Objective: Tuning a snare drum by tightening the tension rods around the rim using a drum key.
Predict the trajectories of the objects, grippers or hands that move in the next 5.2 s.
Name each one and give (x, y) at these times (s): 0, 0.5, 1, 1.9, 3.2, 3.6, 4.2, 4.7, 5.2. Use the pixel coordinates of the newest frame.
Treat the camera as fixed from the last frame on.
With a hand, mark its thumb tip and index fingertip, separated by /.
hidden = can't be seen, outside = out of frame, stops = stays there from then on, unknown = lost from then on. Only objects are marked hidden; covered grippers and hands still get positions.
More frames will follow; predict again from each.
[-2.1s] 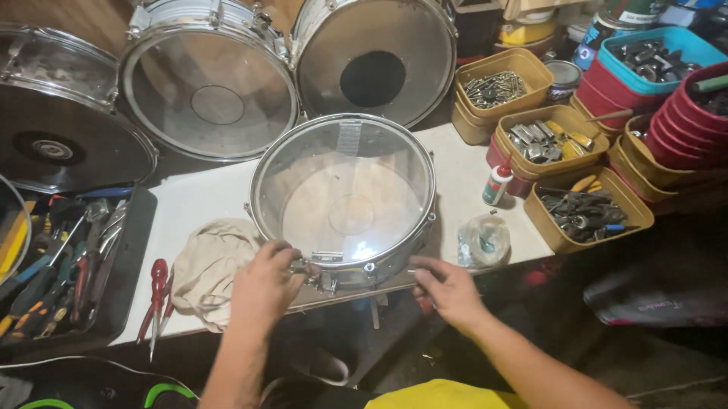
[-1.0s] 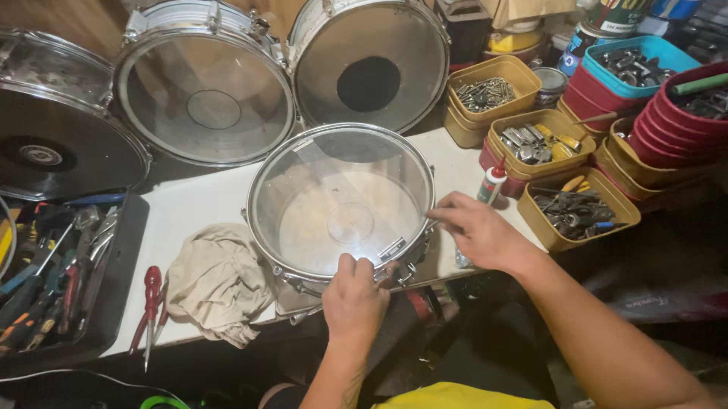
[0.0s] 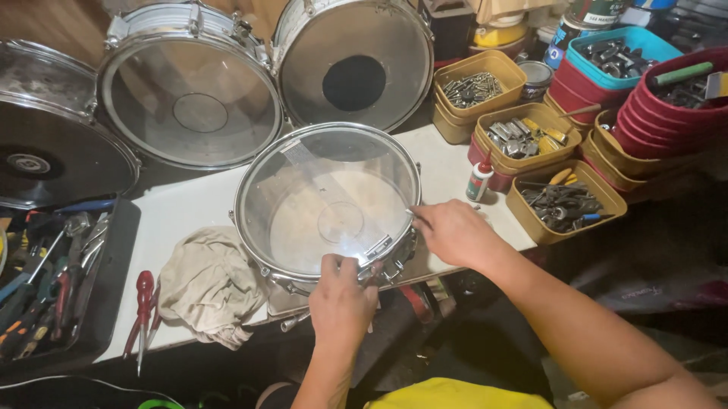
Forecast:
long bent metal drum key: (303, 317) (312, 285) (324, 300) (317, 334) (445, 208) (446, 211) (449, 223) (448, 194) (443, 208)
left hand: (365, 281)/(352, 273) (330, 269)/(312, 258) (343, 282)/(336, 280) (333, 299)/(353, 308) (316, 291)/(290, 266) (306, 283)/(286, 266) (315, 280)/(287, 266) (334, 273)/(300, 269) (343, 272)/(305, 270)
right hand: (417, 222)/(411, 210) (412, 219)/(407, 204) (411, 219)/(403, 203) (431, 280)/(434, 297) (442, 212)/(429, 203) (443, 212)/(428, 207) (447, 232)/(429, 215) (485, 216)/(477, 191) (479, 258)/(464, 236)

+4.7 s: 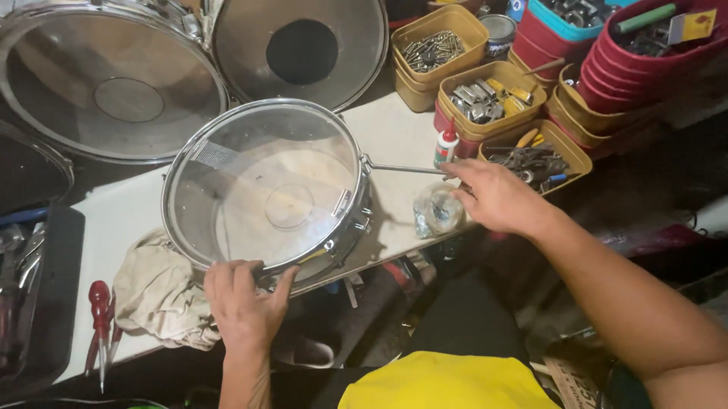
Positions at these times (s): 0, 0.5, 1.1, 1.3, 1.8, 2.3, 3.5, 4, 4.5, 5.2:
long bent metal drum key: (412, 170) (408, 186) (378, 143) (370, 131) (397, 179) hidden hidden (398, 142) (360, 199) (389, 127)
right hand: (452, 192)/(443, 165) (448, 236)/(431, 214) (274, 137)/(251, 101) (340, 79)/(346, 77) (446, 213)/(422, 187) (283, 130)/(261, 91) (275, 163)/(248, 116) (420, 105)/(435, 109) (377, 244)/(351, 236) (381, 74)/(403, 80)

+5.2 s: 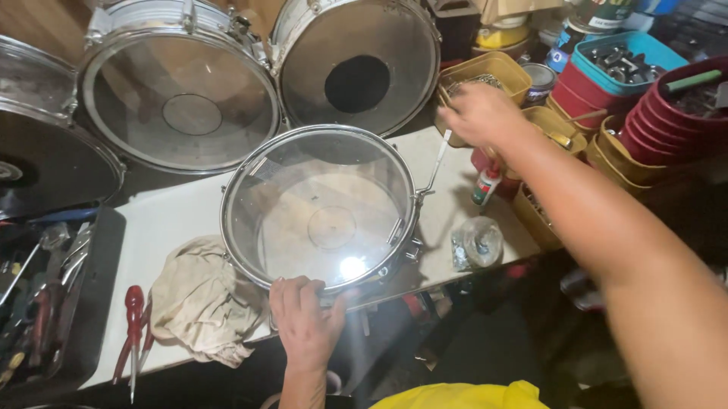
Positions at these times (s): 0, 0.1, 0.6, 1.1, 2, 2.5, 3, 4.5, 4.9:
chrome snare drum with clear head: (320, 212) (321, 213) (310, 219) (319, 217) (319, 216) (337, 213) stops
long bent metal drum key: (439, 160) (453, 169) (448, 191) (471, 163) (450, 203) (512, 207) (514, 206) (429, 183) (473, 198)
left hand: (351, 292)/(320, 289) (351, 292)/(320, 290) (370, 285)/(333, 289) (313, 316)/(273, 309) (318, 302)/(295, 287) (368, 292)/(348, 285) (382, 290)/(359, 285) (393, 288)/(369, 287) (393, 289)/(369, 283)
right hand: (439, 111)/(456, 117) (465, 124)/(490, 141) (460, 210)/(489, 201) (414, 167)/(434, 170) (407, 248)/(403, 229) (433, 222)/(449, 221) (438, 210)/(456, 214) (404, 165)/(366, 147) (508, 210)/(491, 171)

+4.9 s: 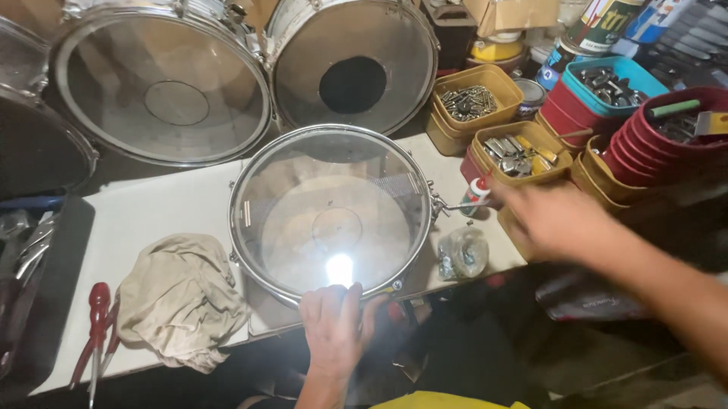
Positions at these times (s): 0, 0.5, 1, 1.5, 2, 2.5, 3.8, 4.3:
long bent metal drum key: (466, 206) (432, 219) (437, 171) (474, 226) (467, 210) (461, 195) (500, 183) (504, 204)
left hand: (383, 294)/(358, 287) (384, 291)/(360, 292) (386, 296)/(359, 292) (385, 292)/(361, 288) (388, 289)/(363, 288) (391, 294)/(363, 289) (405, 273)/(384, 264) (331, 294)/(311, 277)
right hand: (501, 220)/(485, 179) (438, 280)/(419, 261) (414, 142)/(415, 137) (543, 287)/(497, 243) (371, 190)/(340, 162) (498, 186)/(477, 153) (430, 174)/(448, 184) (428, 227)/(450, 232)

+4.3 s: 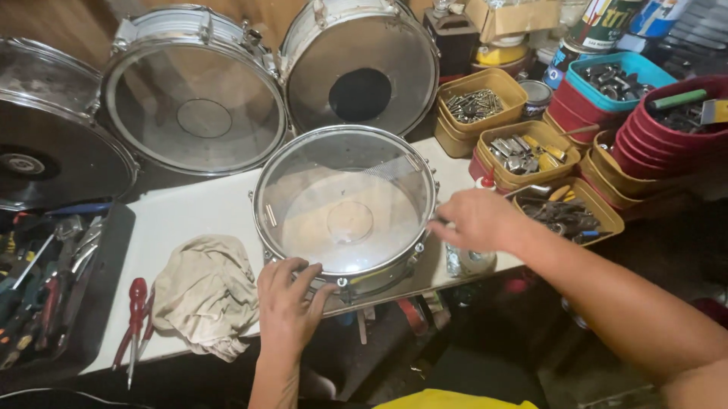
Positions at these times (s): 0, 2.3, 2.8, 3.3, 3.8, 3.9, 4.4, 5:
chrome snare drum with clear head: (345, 209) (322, 213) (321, 212) (323, 214) (319, 213) (318, 213) (318, 213) (311, 211)
long bent metal drum key: (500, 199) (458, 190) (449, 192) (450, 202) (448, 244) (422, 249) (418, 180) (439, 225)
left hand: (337, 284)/(318, 268) (351, 282)/(331, 280) (346, 287)/(327, 274) (351, 287)/(321, 287) (368, 284)/(339, 293) stops
right hand: (428, 222)/(451, 227) (454, 189)/(455, 202) (413, 230)/(426, 223) (462, 208)/(463, 188) (486, 315)/(453, 284) (441, 310)/(413, 285) (388, 161)/(377, 136) (481, 264)/(448, 243)

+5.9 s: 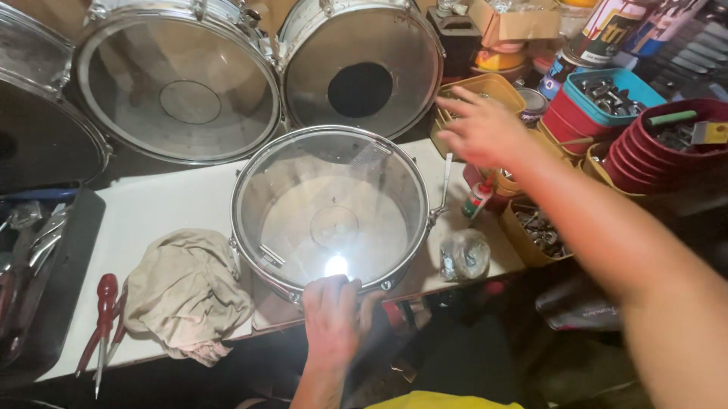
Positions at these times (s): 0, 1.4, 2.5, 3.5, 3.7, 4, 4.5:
long bent metal drum key: (446, 182) (502, 195) (462, 210) (386, 195) (390, 193) (393, 191) (444, 170)
left hand: (382, 289)/(358, 288) (404, 268)/(385, 285) (312, 303)/(292, 277) (313, 305)/(293, 278) (308, 301)/(292, 277) (314, 290)/(288, 282) (352, 291)/(322, 302)
right hand: (434, 137)/(437, 128) (428, 189)/(450, 198) (413, 267)/(422, 255) (417, 255)/(404, 248) (415, 262)/(410, 244) (419, 265)/(409, 230) (430, 241)/(448, 208)

